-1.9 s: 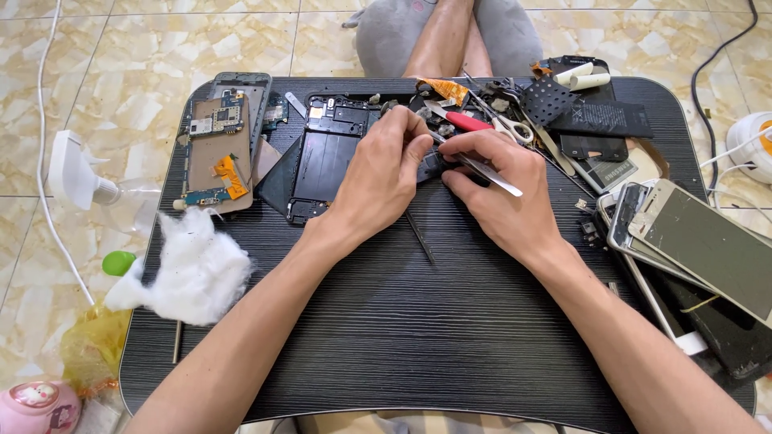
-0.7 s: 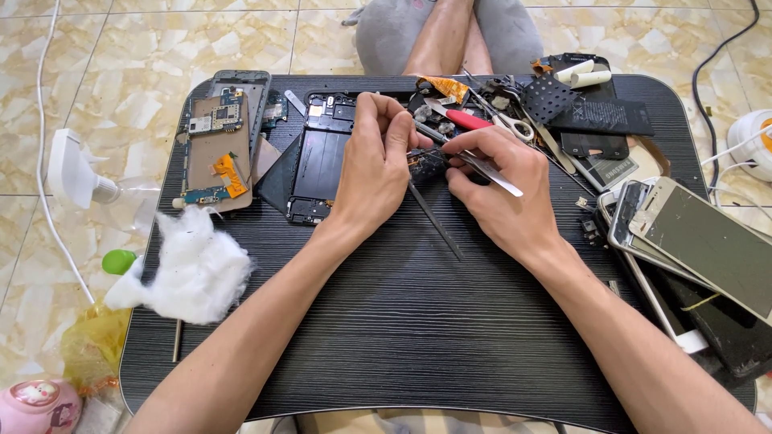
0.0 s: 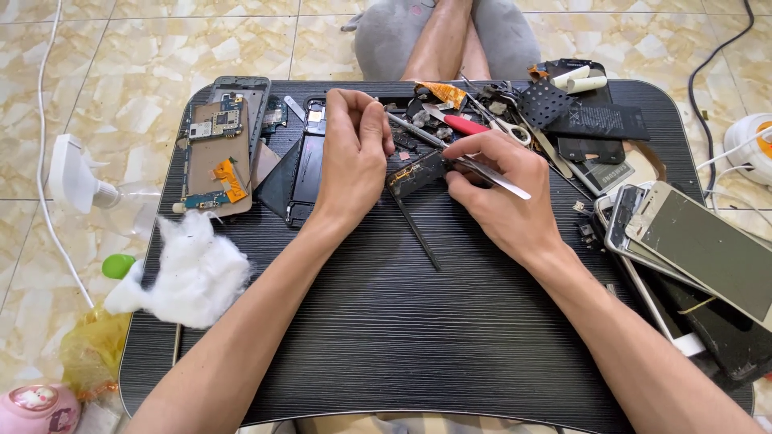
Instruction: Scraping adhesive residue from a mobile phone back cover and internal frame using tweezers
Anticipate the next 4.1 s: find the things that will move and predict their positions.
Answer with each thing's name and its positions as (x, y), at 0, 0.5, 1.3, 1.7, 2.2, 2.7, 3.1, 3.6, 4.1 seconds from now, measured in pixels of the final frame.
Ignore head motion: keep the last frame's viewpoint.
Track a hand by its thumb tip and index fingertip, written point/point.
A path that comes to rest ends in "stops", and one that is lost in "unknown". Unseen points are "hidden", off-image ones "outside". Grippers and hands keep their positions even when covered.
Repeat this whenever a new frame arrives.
black plastic phone inner frame with two thin rails: (419, 175) (429, 168) (433, 168) (433, 166) (435, 166) (431, 166) (433, 165) (422, 170) (427, 172)
left hand: (371, 104)/(377, 108) (434, 146)/(433, 146) (431, 152)/(425, 154) (432, 145)/(426, 145) (436, 161)/(430, 159) (419, 141)/(409, 150) (434, 164)/(416, 163) (421, 153)/(402, 156) (427, 161)/(411, 160)
right hand: (456, 175)/(447, 153) (462, 166)/(456, 147) (461, 169)/(454, 150) (460, 167)/(455, 148) (460, 169)/(453, 150) (458, 168)/(451, 150) (457, 168)/(448, 152) (440, 141)/(427, 137) (440, 147)/(446, 160)

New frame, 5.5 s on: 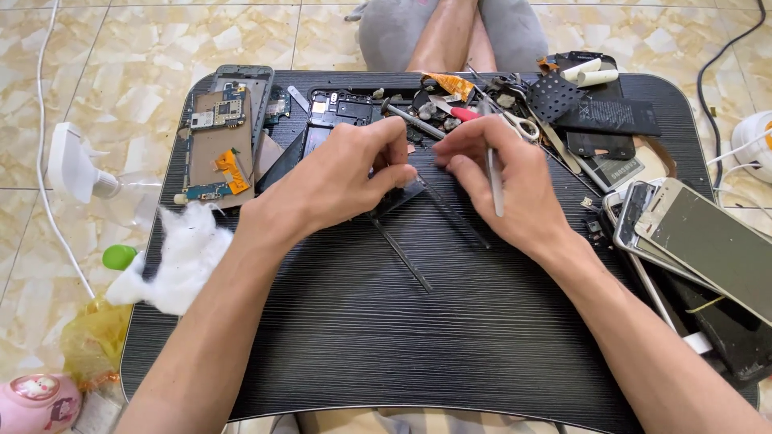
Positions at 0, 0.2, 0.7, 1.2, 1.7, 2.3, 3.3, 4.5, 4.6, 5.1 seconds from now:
metal tweezers: (495, 171) (496, 169) (473, 170) (517, 141) (500, 162) (483, 150) (472, 174) (483, 173) stops
black plastic phone inner frame with two thin rails: (402, 197) (407, 198) (410, 192) (410, 193) (406, 193) (401, 203) (423, 172) (436, 166) stops
left hand: (408, 175)/(396, 169) (415, 177)/(402, 169) (418, 170)/(406, 165) (414, 169)/(406, 166) (410, 167)/(400, 163) (410, 178)/(400, 176) (426, 141)/(410, 145) (437, 158)/(417, 167) (435, 151)/(420, 164) (427, 142)/(420, 153)
right hand: (457, 157)/(447, 140) (462, 163)/(458, 139) (451, 153)/(444, 151) (497, 112)/(501, 113) (466, 143)/(458, 137) (439, 134)/(426, 116) (433, 177)/(436, 142) (438, 171)/(445, 139) stops

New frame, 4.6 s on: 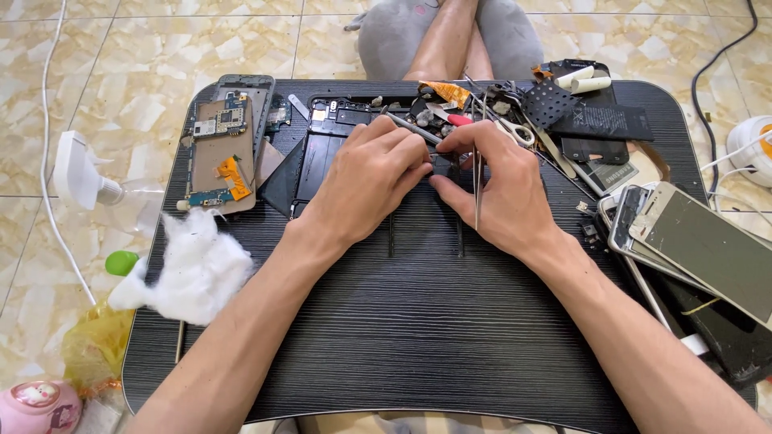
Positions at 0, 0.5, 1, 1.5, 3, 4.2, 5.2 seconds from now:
metal tweezers: (478, 176) (476, 177) (482, 169) (483, 167) (487, 168) (517, 178) (512, 165)
black plastic phone inner frame with two thin rails: (432, 170) (432, 167) (428, 165) (424, 165) (427, 167) (432, 154) (437, 155)
left hand: (430, 156)/(416, 168) (422, 147)/(416, 158) (410, 138)/(400, 154) (398, 133)/(390, 150) (389, 134)/(391, 129) (416, 161)/(421, 120) (422, 159)/(433, 123)
right hand: (433, 176)/(438, 144) (432, 176)/(437, 144) (436, 170)/(445, 142) (441, 171)/(453, 142) (443, 171)/(455, 141) (486, 130)/(469, 112) (476, 162)/(479, 149)

